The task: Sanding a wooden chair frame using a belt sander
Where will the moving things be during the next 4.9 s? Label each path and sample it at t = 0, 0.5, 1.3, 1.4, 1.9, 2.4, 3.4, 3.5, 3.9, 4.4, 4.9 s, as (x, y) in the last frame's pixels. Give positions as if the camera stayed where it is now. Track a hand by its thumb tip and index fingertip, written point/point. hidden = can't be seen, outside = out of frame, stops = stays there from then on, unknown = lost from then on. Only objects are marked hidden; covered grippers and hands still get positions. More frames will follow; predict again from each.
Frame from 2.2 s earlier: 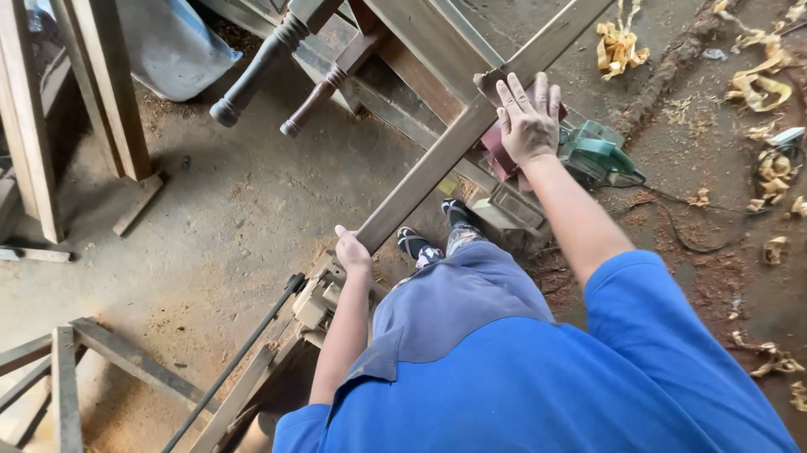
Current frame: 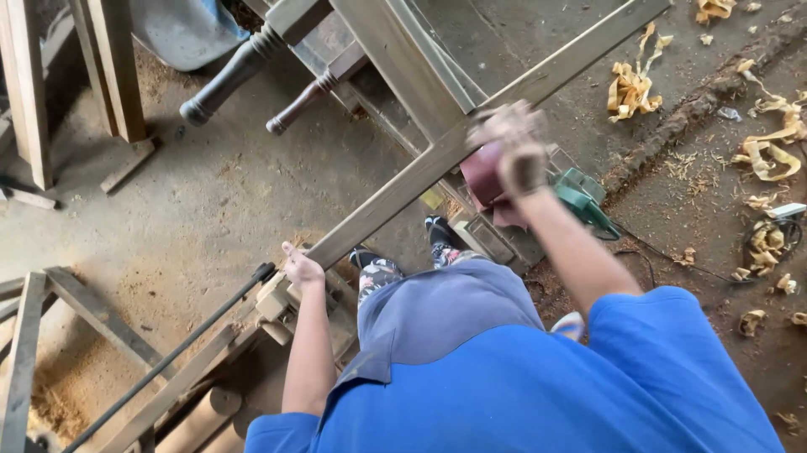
small dark brown piece of sandpaper: (494, 122) (482, 135) (443, 154) (384, 197) (494, 112) (433, 153) (431, 168) (463, 136) (439, 157) (491, 113) (508, 99)
right hand: (496, 146)/(480, 130) (482, 159)/(475, 135) (428, 188)/(419, 158) (387, 228)/(367, 202) (468, 153)/(463, 122) (445, 155)/(424, 141) (419, 196)/(415, 184) (442, 173)/(438, 163) (434, 178)/(428, 158) (481, 133)/(481, 115) (496, 119)/(491, 99)

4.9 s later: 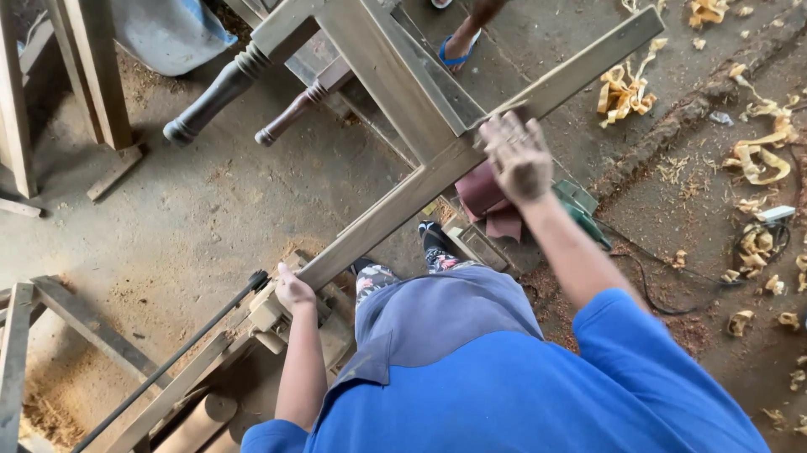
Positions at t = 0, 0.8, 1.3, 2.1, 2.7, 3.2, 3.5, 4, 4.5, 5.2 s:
small dark brown piece of sandpaper: (502, 125) (495, 131) (484, 146) (560, 84) (536, 103) (570, 78) (481, 150) (488, 135) (573, 75) (435, 184)
right hand: (490, 144)/(485, 124) (455, 162)/(459, 135) (455, 175)/(463, 150) (548, 131)/(536, 101) (511, 137)/(522, 107) (545, 108)/(554, 87) (483, 162)/(489, 149) (486, 158)/(493, 151) (558, 95)/(569, 73) (452, 205)/(448, 190)

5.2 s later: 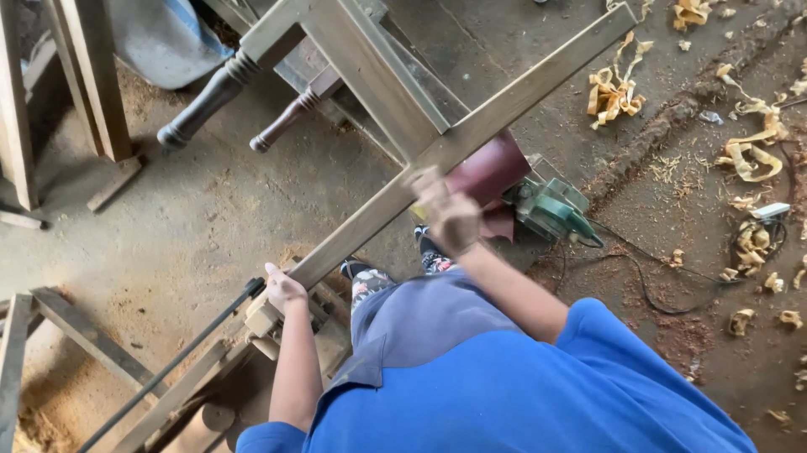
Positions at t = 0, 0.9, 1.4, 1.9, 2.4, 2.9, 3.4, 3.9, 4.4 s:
small dark brown piece of sandpaper: (421, 181) (378, 213) (380, 196) (344, 236) (294, 284) (324, 264) (408, 187) (351, 234) (298, 280)
left hand: (264, 264)/(291, 270) (299, 272)/(270, 263) (268, 284)/(282, 273) (249, 294)/(279, 274) (249, 294)/(282, 271) (252, 292)/(283, 273) (268, 270)/(284, 257) (261, 275)/(271, 257) (259, 277)/(267, 261)
right hand: (438, 201)/(434, 186) (384, 233)/(366, 223) (391, 209)/(369, 206) (361, 245)/(340, 252) (322, 281)/(298, 296) (338, 269)/(317, 278) (418, 195)/(396, 192) (361, 241)/(340, 247) (324, 281)/(300, 282)

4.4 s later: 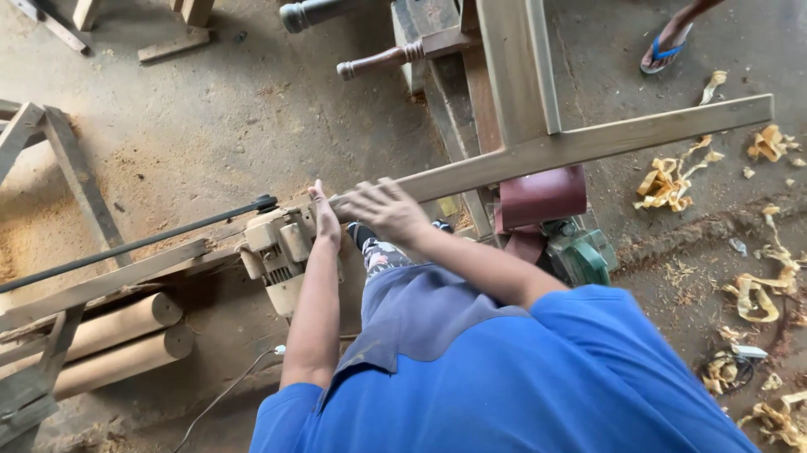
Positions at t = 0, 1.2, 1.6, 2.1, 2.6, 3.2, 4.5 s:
small dark brown piece of sandpaper: (351, 203) (423, 188) (406, 192) (352, 196) (534, 151) (333, 201) (393, 186)
left hand: (306, 185)/(315, 175) (281, 193)/(328, 182) (318, 178)/(340, 182) (306, 182)/(312, 165) (480, 215)/(481, 172) (280, 204)/(314, 185) (300, 177)/(313, 167)
right hand: (373, 215)/(352, 205) (428, 205)/(407, 202) (419, 205)/(396, 205) (366, 215)/(349, 192) (549, 173)/(530, 150) (362, 215)/(335, 201) (418, 217)/(388, 183)

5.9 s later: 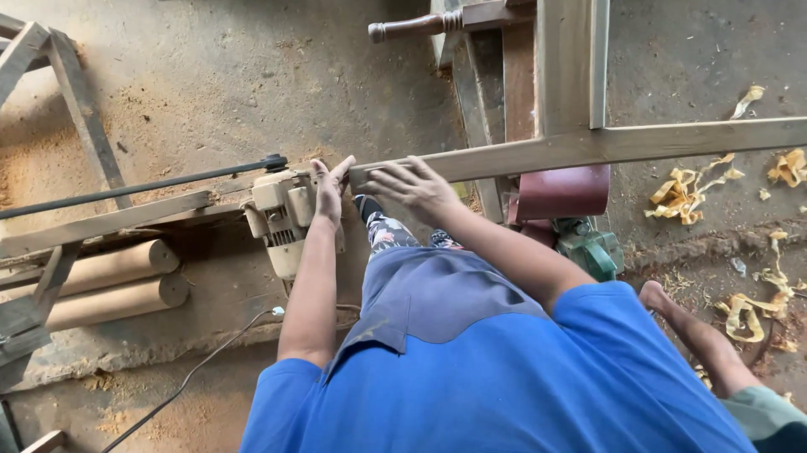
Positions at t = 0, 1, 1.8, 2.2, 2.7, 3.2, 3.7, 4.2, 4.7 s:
small dark brown piece of sandpaper: (371, 179) (567, 149) (494, 145) (579, 147) (543, 149) (448, 154) (452, 164) (684, 131) (701, 131)
left hand: (313, 164)/(353, 155) (345, 151)/(363, 151) (353, 149)/(365, 154) (354, 147)/(367, 153) (354, 147)/(366, 154) (356, 145)/(367, 153) (355, 145)/(367, 155) (364, 143)/(370, 156) (375, 150)/(366, 151)
right hand: (411, 195)/(376, 184) (546, 185)/(547, 149) (494, 185)/(497, 142) (569, 192)/(578, 140) (542, 190)/(534, 147) (463, 184)/(450, 153) (464, 202)/(446, 165) (641, 180)/(676, 126) (663, 181)/(684, 116)

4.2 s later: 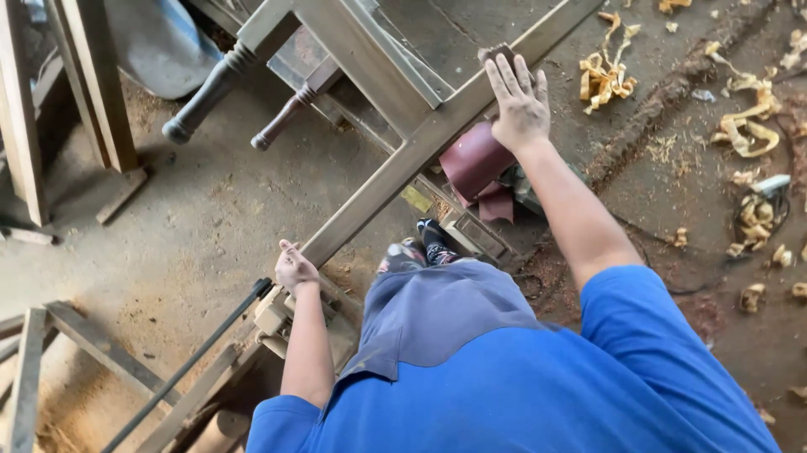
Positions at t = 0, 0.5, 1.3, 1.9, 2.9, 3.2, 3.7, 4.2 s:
small dark brown piece of sandpaper: (499, 60) (507, 54) (467, 113) (484, 77) (464, 107) (559, 18) (566, 33) (565, 15)
left hand: (278, 241)/(299, 243) (292, 239)/(293, 241) (353, 236)/(329, 220) (390, 211)/(359, 187) (384, 208)/(355, 180) (395, 157)/(373, 159) (422, 131)/(399, 152) (420, 130)/(399, 151)
right hand: (504, 116)/(489, 62) (516, 107)/(487, 52) (484, 157)/(455, 115) (489, 126)/(474, 84) (482, 158)/(461, 107) (513, 79)/(553, 18) (540, 41)/(580, 18) (536, 55)/(555, 26)

